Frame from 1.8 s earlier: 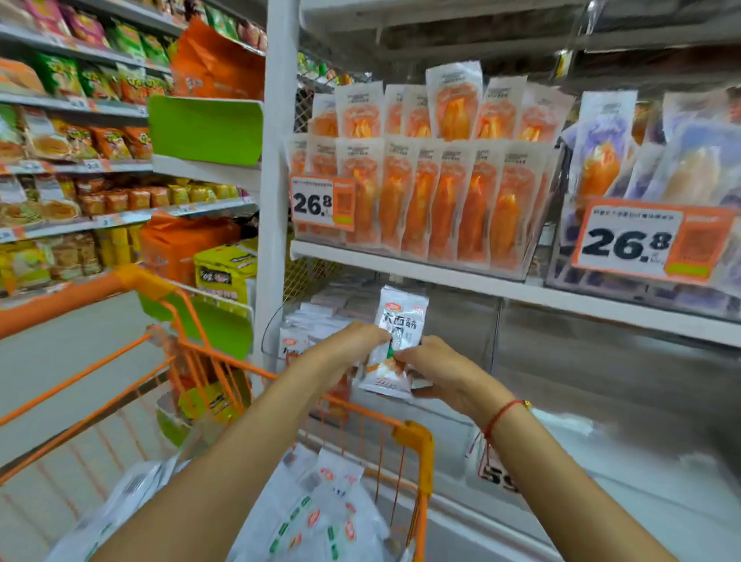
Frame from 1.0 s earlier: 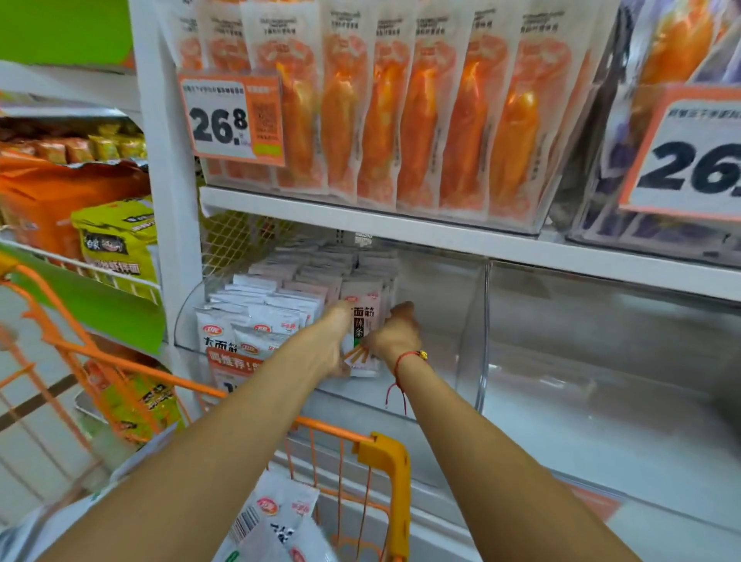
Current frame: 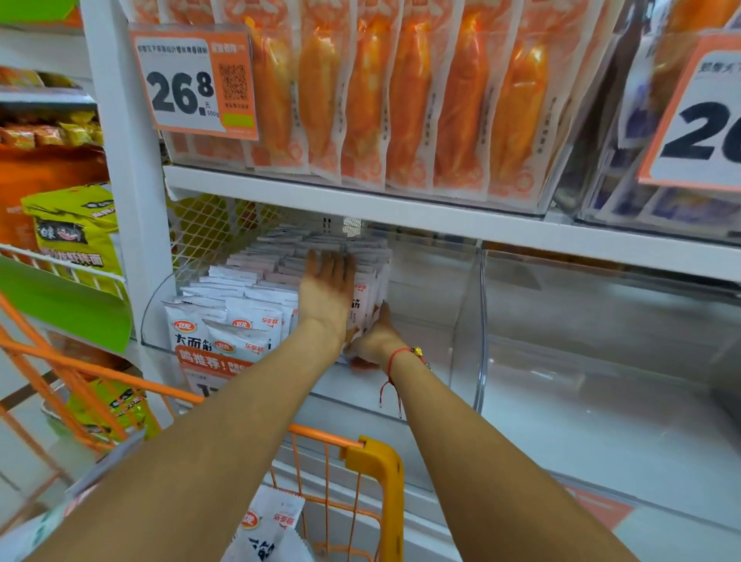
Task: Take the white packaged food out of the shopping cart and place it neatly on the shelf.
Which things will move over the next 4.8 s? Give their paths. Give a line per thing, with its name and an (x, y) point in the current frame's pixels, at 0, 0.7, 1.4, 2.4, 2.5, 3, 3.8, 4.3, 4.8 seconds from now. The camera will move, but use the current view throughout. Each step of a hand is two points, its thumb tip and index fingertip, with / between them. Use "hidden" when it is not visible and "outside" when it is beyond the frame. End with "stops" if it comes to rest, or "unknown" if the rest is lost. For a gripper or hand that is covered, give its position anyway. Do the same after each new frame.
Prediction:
stack of white snack packets: (360, 304) (359, 303) (335, 325) (313, 369) stops
white snack packet: hidden hidden hidden outside outside (38, 496) (93, 460) (84, 493) outside
left hand: (349, 315)/(346, 242) (335, 307)/(341, 244) (281, 310)/(292, 273) outside/(196, 540) outside/(193, 542) (23, 509)/(65, 477) (48, 481)/(88, 426) (79, 470)/(123, 436) outside
right hand: (341, 338)/(377, 304) (347, 331)/(367, 307) (361, 307)/(355, 310) outside/(203, 551) (193, 553)/(198, 529) outside (206, 443)/(214, 474) (130, 459)/(165, 443) outside/(140, 544)

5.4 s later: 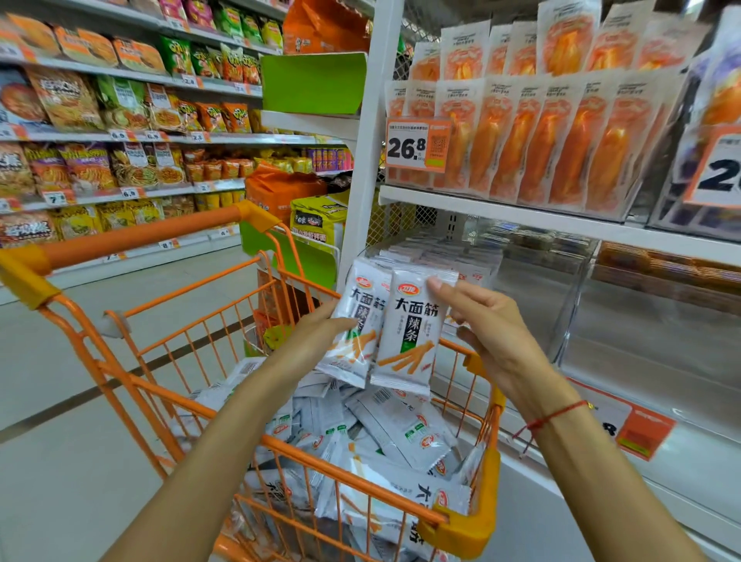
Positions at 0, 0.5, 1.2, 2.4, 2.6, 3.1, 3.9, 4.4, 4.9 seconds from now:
white snack packet: (358, 322) (374, 350) hidden hidden hidden hidden hidden hidden hidden
white snack packet: (411, 329) (406, 348) (439, 300) (463, 301) stops
left hand: (358, 316)/(351, 299) (377, 330)/(377, 335) (435, 295)/(424, 294) (467, 291)/(469, 299) (467, 293)/(472, 298) (458, 289)/(470, 295) (458, 292)/(467, 286) (394, 306)/(400, 306) (301, 402)/(321, 369)
right hand: (430, 281)/(426, 297) (420, 307)/(420, 309) (433, 303)/(429, 310) (458, 316)/(487, 301) (455, 319)/(483, 302) (468, 303)/(486, 290) (481, 314)/(494, 301) (467, 308)/(457, 309) (393, 447)/(372, 396)

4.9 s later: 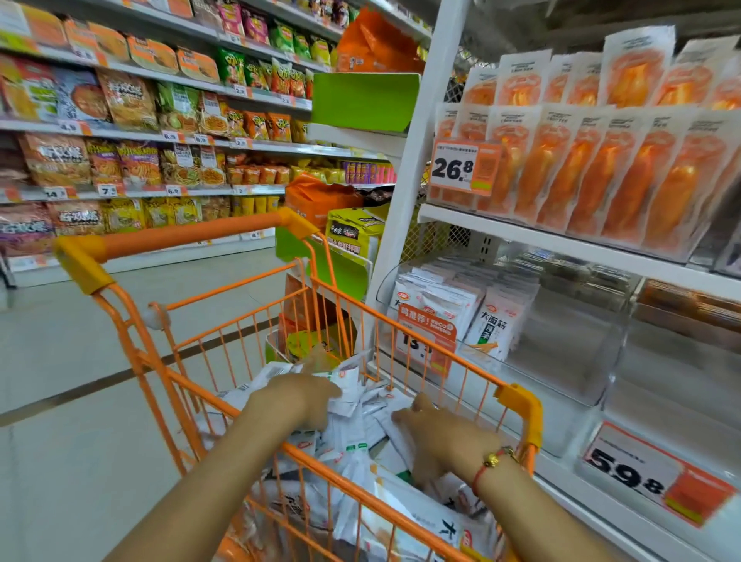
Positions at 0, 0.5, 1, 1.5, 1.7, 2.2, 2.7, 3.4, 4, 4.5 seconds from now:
white snack packet: (399, 431) (410, 367) (394, 367) (378, 363) (369, 380) (332, 301) hidden hidden hidden hidden
white snack packet: hidden (428, 471) (428, 471) (420, 401) (409, 365) (352, 323) (339, 320) (361, 338) hidden hidden
white snack packet: hidden (424, 442) (424, 442) (424, 442) (424, 442) (416, 443) (403, 420) (389, 345) (292, 292) (287, 298)
white snack packet: hidden hidden hidden hidden hidden hidden hidden hidden (345, 386) (362, 407)
left hand: (323, 414)/(345, 383) (363, 355)/(358, 361) (379, 376)/(381, 369) (364, 365)/(384, 353) (389, 335)/(385, 348) (348, 313)/(347, 315) (338, 319)/(345, 317) (375, 325)/(369, 340) (298, 293)/(302, 301) (296, 298)/(301, 295)
right hand: (414, 474)/(395, 416) (421, 378)/(405, 356) (412, 406)/(408, 376) (418, 387)/(415, 349) (425, 348)/(433, 329) (435, 394)/(448, 398) (404, 410)/(411, 408) (399, 337)/(405, 339) (369, 393)/(352, 366) (390, 410)/(376, 411)

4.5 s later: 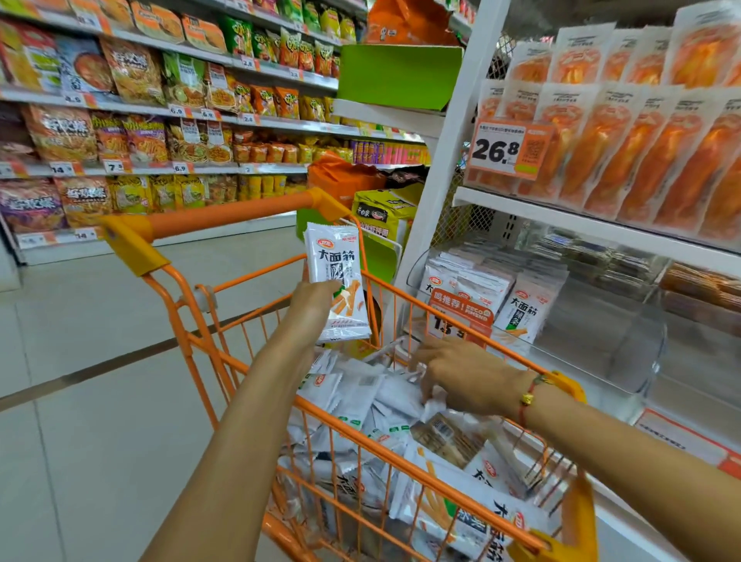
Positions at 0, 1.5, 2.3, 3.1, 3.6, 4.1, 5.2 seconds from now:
white snack packet: (337, 282) (568, 298) (525, 313) (531, 311) (544, 308) (552, 314) (552, 314)
white snack packet: (402, 390) (534, 270) hidden hidden hidden hidden hidden
white snack packet: hidden hidden hidden hidden hidden (381, 374) (388, 332)
white snack packet: hidden hidden hidden hidden hidden (420, 394) (476, 366)
left hand: (341, 282)/(341, 279) (530, 290)/(522, 296) (506, 309)/(505, 270) (506, 308)/(526, 262) (496, 286)/(508, 257) (363, 369)/(348, 330) (411, 294)/(405, 316)
right hand: (430, 394)/(415, 394) (537, 312)/(533, 323) (506, 333)/(535, 324) (505, 339)/(528, 336) (554, 312)/(547, 298) (436, 402)/(411, 358) (474, 315)/(469, 324)

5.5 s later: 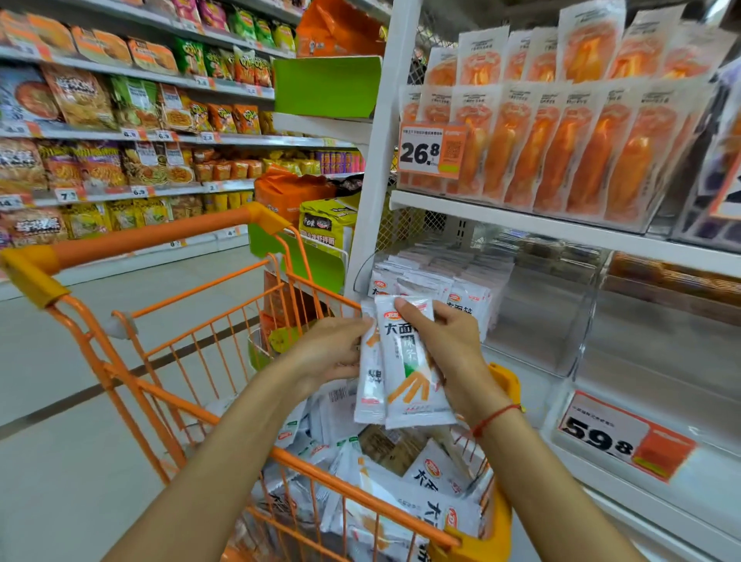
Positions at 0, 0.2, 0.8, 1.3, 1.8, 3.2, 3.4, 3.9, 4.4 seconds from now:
white snack packet: (370, 362) (362, 377) (358, 272) (365, 320) (387, 329) (347, 362) hidden hidden hidden
white snack packet: (411, 360) (418, 355) (427, 361) (445, 331) hidden hidden hidden hidden hidden
white snack packet: hidden hidden hidden hidden hidden (385, 350) (377, 345) (267, 300) (293, 309)
white snack packet: hidden hidden hidden hidden hidden hidden hidden (335, 421) (388, 338)
left hand: (376, 319)/(389, 329) (384, 315)/(399, 332) (350, 282)/(360, 279) (348, 305)/(367, 299) (397, 319)/(390, 302) (366, 320)/(378, 339) (385, 340)/(396, 342) (267, 294)/(278, 287) (292, 301)/(302, 297)
right hand: (397, 303)/(394, 313) (394, 298)/(400, 308) (409, 309)/(413, 333) (433, 275)/(433, 284) (413, 262)/(421, 282) (377, 300)/(391, 297) (379, 294)/(396, 290) (350, 409)/(317, 398) (410, 307)/(416, 336)

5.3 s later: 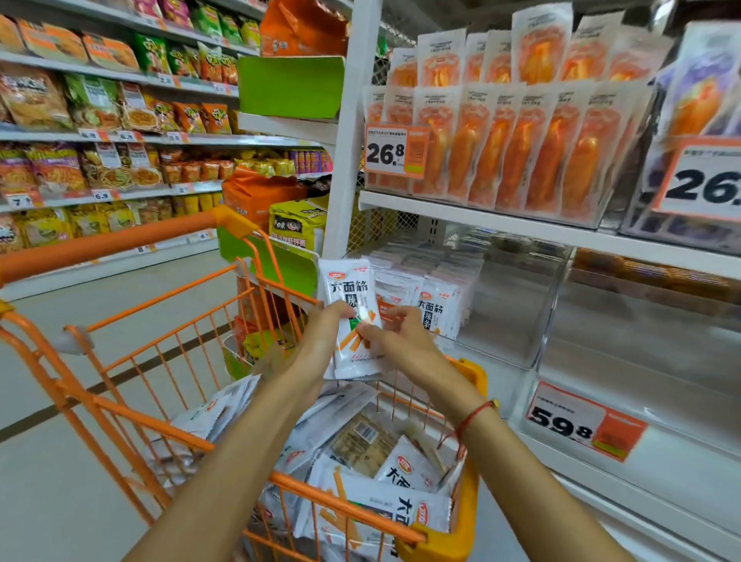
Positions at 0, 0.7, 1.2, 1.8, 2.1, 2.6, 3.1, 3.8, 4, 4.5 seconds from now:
white snack packet: (353, 317) (444, 292) (427, 313) (434, 312) (427, 316) stops
white snack packet: (377, 330) (466, 259) hidden hidden hidden hidden hidden hidden hidden hidden
white snack packet: hidden hidden hidden hidden hidden hidden (330, 396) (351, 364) (342, 356) (350, 315)
white snack packet: hidden hidden hidden hidden hidden hidden (288, 419) (309, 397) (308, 392) (315, 316)
left hand: (353, 315)/(358, 309) (436, 299)/(433, 282) (419, 315)/(433, 268) (414, 314)/(435, 267) (403, 298)/(412, 254) (268, 388)/(224, 398) (296, 411)/(311, 393) (318, 382)/(320, 392) (322, 358)/(329, 352) (308, 290)/(326, 293)
right hand: (355, 319)/(378, 314) (439, 307)/(447, 288) (435, 339)/(445, 336) (429, 320)/(438, 328) (456, 296)/(464, 282) (316, 386)/(302, 371) (331, 404)/(330, 389) (373, 371)/(367, 376) (363, 365)/(362, 373) (359, 329)/(353, 339)

